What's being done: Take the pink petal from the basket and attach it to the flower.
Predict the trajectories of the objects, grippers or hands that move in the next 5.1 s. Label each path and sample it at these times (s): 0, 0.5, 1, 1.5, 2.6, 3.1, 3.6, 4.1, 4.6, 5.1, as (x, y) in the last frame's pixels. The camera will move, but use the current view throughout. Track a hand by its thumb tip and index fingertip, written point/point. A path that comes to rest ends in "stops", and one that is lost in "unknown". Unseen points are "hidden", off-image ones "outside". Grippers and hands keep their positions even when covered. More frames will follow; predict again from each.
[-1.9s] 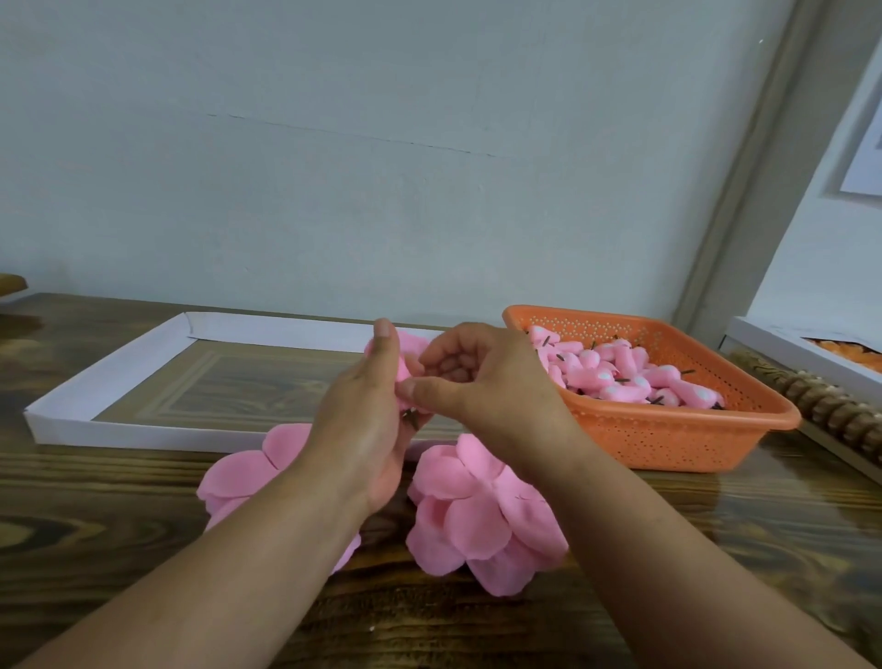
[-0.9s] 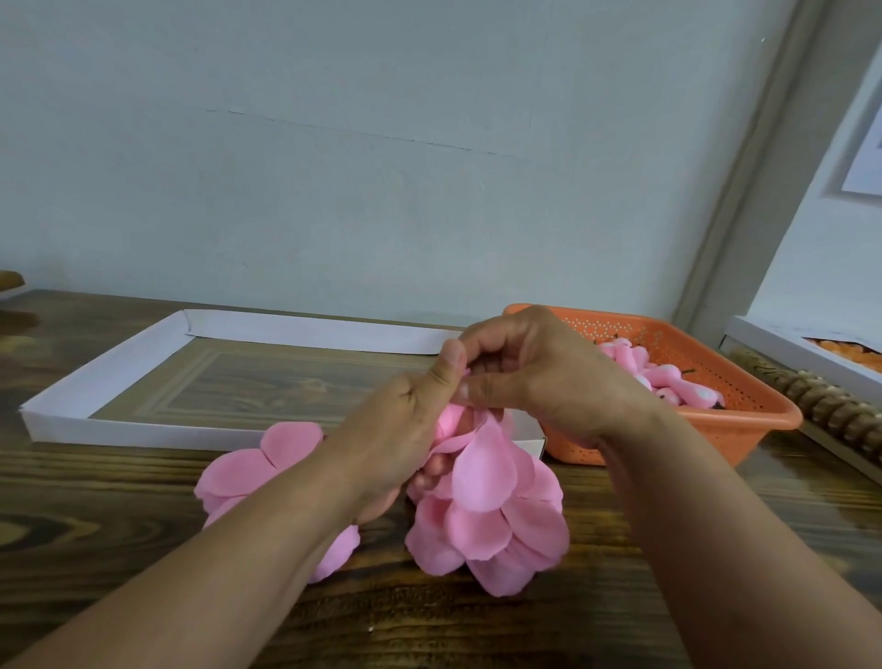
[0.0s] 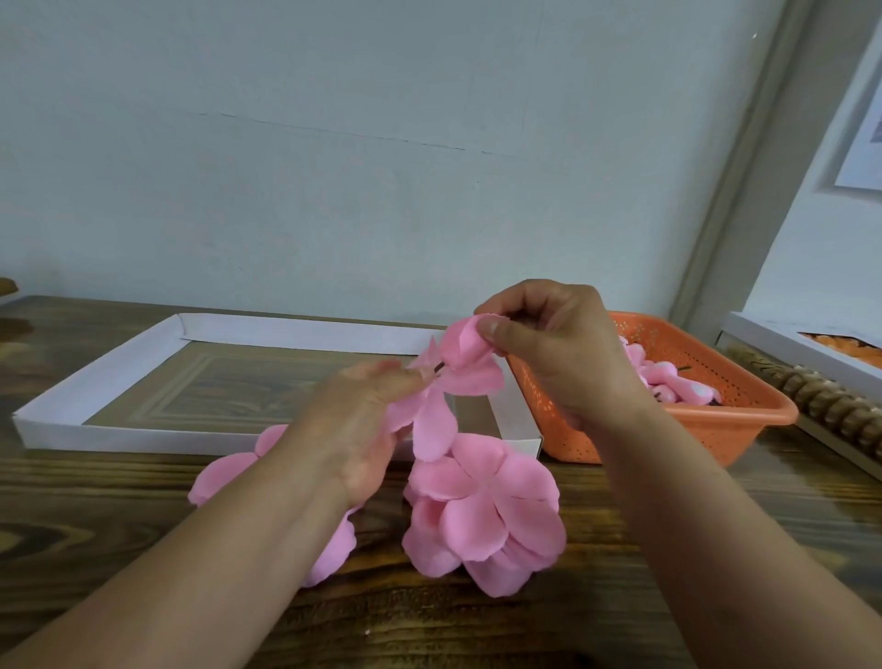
pink fabric rosebud with petals: (452, 366) (433, 357) (433, 360) (431, 366) (432, 370) (435, 376) (421, 385) (414, 389) (428, 400) (439, 400)
left hand: (429, 369)/(421, 356) (411, 370)/(381, 342) (402, 367)/(396, 357) (414, 359)/(424, 347) (396, 352)/(411, 355) (411, 353)/(445, 353) (419, 374)/(422, 370) (403, 372)/(409, 372) (437, 378)/(431, 379) (442, 382)/(438, 386)
right hand: (482, 326)/(478, 326) (472, 327)/(463, 325) (479, 315)/(469, 311) (464, 328)/(452, 326) (458, 338)/(448, 334) (463, 343)/(448, 343) (442, 366)/(426, 371) (430, 378)/(415, 385) (450, 371)/(440, 378) (446, 373)/(445, 372)

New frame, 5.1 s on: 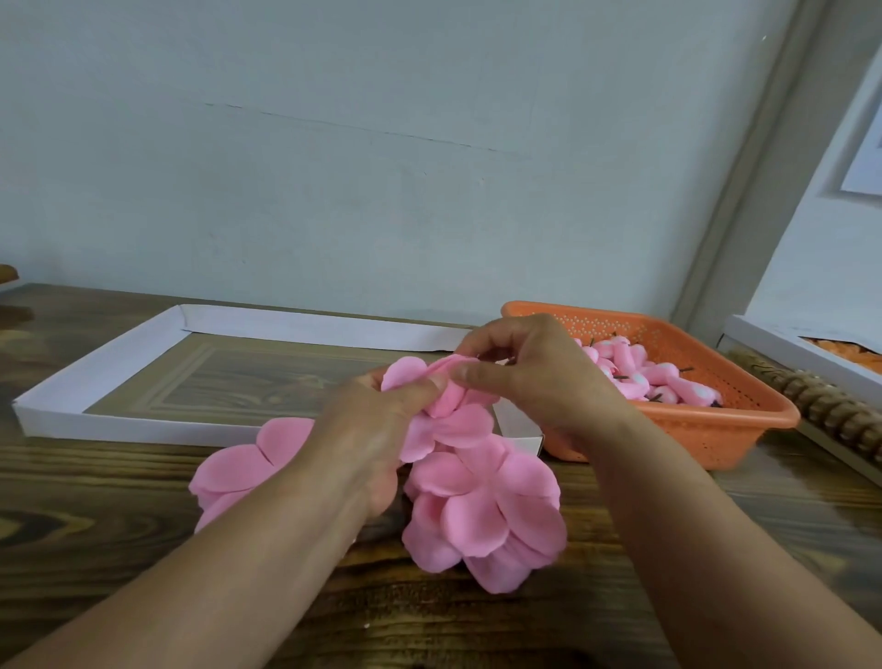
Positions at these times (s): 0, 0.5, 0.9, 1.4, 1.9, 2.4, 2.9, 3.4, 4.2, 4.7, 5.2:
pink fabric rosebud with petals: (442, 396) (451, 396) (453, 393) (453, 402) (450, 398) (443, 397) (436, 400) (445, 413) (458, 409) (454, 415) (455, 403)
left hand: (445, 378)/(442, 381) (460, 380)/(460, 372) (460, 378)/(450, 363) (460, 388)/(453, 379) (453, 382)/(451, 378) (413, 374)/(425, 380) (424, 370)/(423, 373) (435, 368)/(482, 377) (450, 391)/(469, 407) (459, 396)/(472, 410) (451, 394)/(458, 397)
right hand: (450, 369)/(449, 367) (455, 370)/(454, 377) (451, 383)/(447, 370) (444, 373)/(454, 381) (456, 382)/(456, 378) (454, 382)/(451, 379) (447, 397)/(449, 388) (451, 402)/(450, 399) (464, 397)/(453, 371) (454, 377)/(455, 389) (462, 377)/(464, 381)

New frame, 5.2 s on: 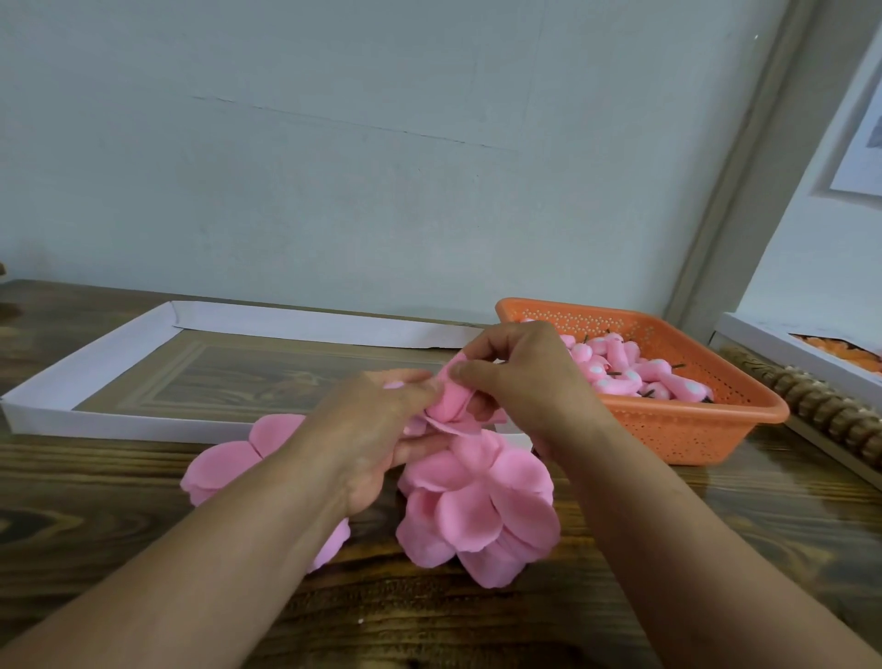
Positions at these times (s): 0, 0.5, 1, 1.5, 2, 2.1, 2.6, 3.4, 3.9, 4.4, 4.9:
pink fabric rosebud with petals: (449, 399) (438, 403) (442, 428) (447, 406) (442, 409) (436, 414) (438, 421) (457, 387) (451, 394) (480, 387) (465, 400)
left hand: (445, 390)/(452, 393) (414, 381)/(436, 395) (433, 353)/(459, 408) (429, 364)/(453, 397) (414, 368)/(436, 401) (412, 363)/(440, 399) (430, 315)/(486, 403) (424, 373)/(441, 375) (450, 387)/(447, 383) (453, 417)/(472, 397) (459, 386)/(451, 400)
right hand: (456, 373)/(458, 377) (446, 377)/(447, 384) (431, 390)/(435, 392) (452, 379)/(461, 382) (442, 378)/(453, 382) (431, 381)/(442, 388) (418, 388)/(426, 398) (460, 363)/(470, 360) (445, 373)/(447, 377) (478, 364)/(481, 367) (465, 379)/(467, 385)

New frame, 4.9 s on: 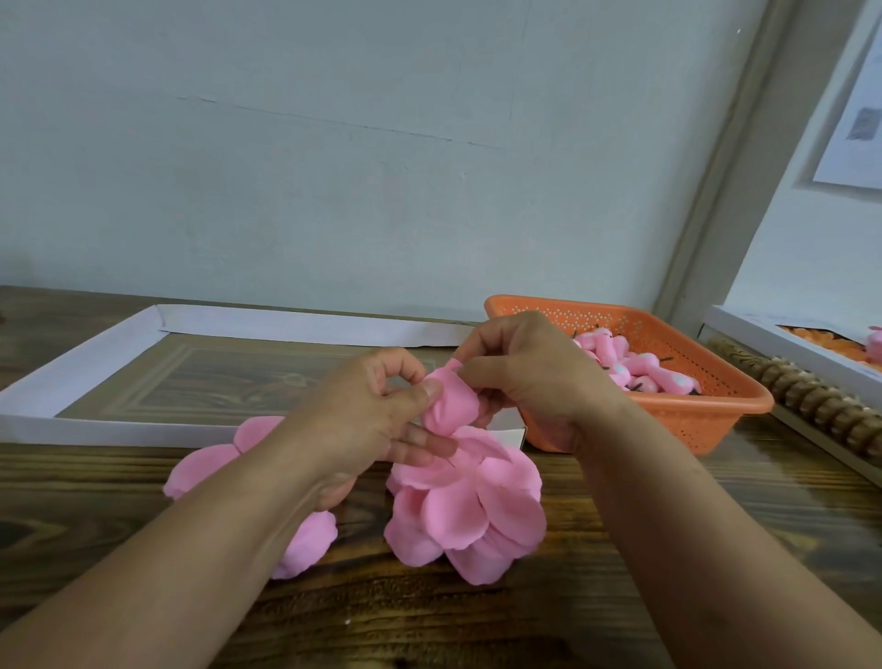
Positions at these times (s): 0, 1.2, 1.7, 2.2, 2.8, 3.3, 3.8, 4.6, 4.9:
pink fabric rosebud with petals: (451, 397) (450, 388) (446, 378) (455, 385) (455, 394) (435, 376) (437, 375) (440, 370) (444, 370)
left hand: (444, 384)/(435, 398) (435, 383)/(459, 367) (429, 375)/(456, 366) (448, 384)/(466, 391) (449, 390)/(464, 406) (422, 375)/(427, 383) (429, 384)/(439, 387) (438, 393)/(453, 388) (442, 372)/(466, 383)
right hand: (451, 377)/(452, 382) (454, 353)/(454, 371) (445, 364)/(449, 365) (440, 355)/(462, 366) (439, 360)/(448, 339) (426, 431)/(431, 391) (426, 434)/(421, 398) (426, 392)/(433, 377) (430, 389)/(440, 373)

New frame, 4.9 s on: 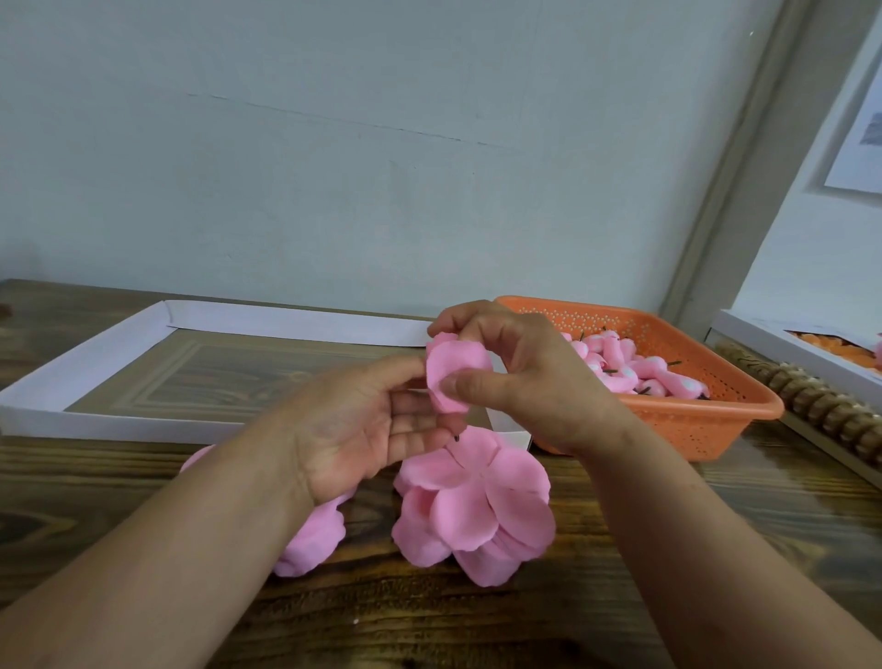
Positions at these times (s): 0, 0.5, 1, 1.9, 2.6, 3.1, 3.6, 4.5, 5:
pink fabric rosebud with petals: (455, 371) (457, 361) (477, 415) (462, 391) (468, 387) (456, 368) (466, 384) stops
left hand: (454, 373)/(477, 384) (446, 372)/(468, 378) (467, 422)/(491, 433) (451, 370)/(447, 380) (469, 390)/(460, 382) (450, 381)/(466, 374) (457, 405)/(478, 418) (465, 405)/(490, 419) (468, 406)/(469, 398)
right hand: (440, 390)/(451, 373) (445, 387)/(462, 351) (475, 406)/(441, 372) (453, 369)/(457, 371) (458, 359)/(461, 367) (491, 394)/(475, 347) (501, 394)/(449, 359) (487, 387)/(472, 377) (483, 384)/(471, 381)

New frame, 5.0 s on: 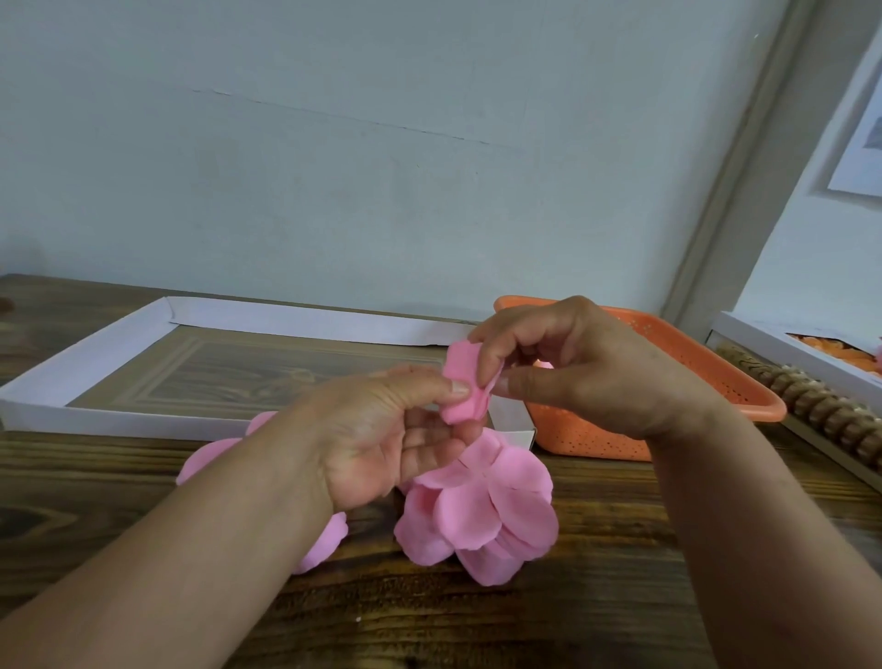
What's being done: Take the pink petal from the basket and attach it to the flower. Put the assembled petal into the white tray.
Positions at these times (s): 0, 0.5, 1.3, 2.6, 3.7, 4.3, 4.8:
pink fabric rosebud with petals: (467, 381) (466, 388) (472, 395) (408, 331) (368, 336) (384, 316) (204, 301)
left hand: (472, 405)/(473, 397) (472, 401)/(475, 399) (478, 420)/(482, 417) (427, 330)/(426, 330) (419, 306)/(417, 343) (432, 290)/(423, 342) (228, 280)/(217, 305)
right hand: (487, 383)/(476, 380) (484, 397)/(455, 386) (487, 389)/(479, 389) (403, 362)/(434, 363) (381, 360)/(384, 380) (390, 367)/(400, 383) (511, 318)/(514, 317)

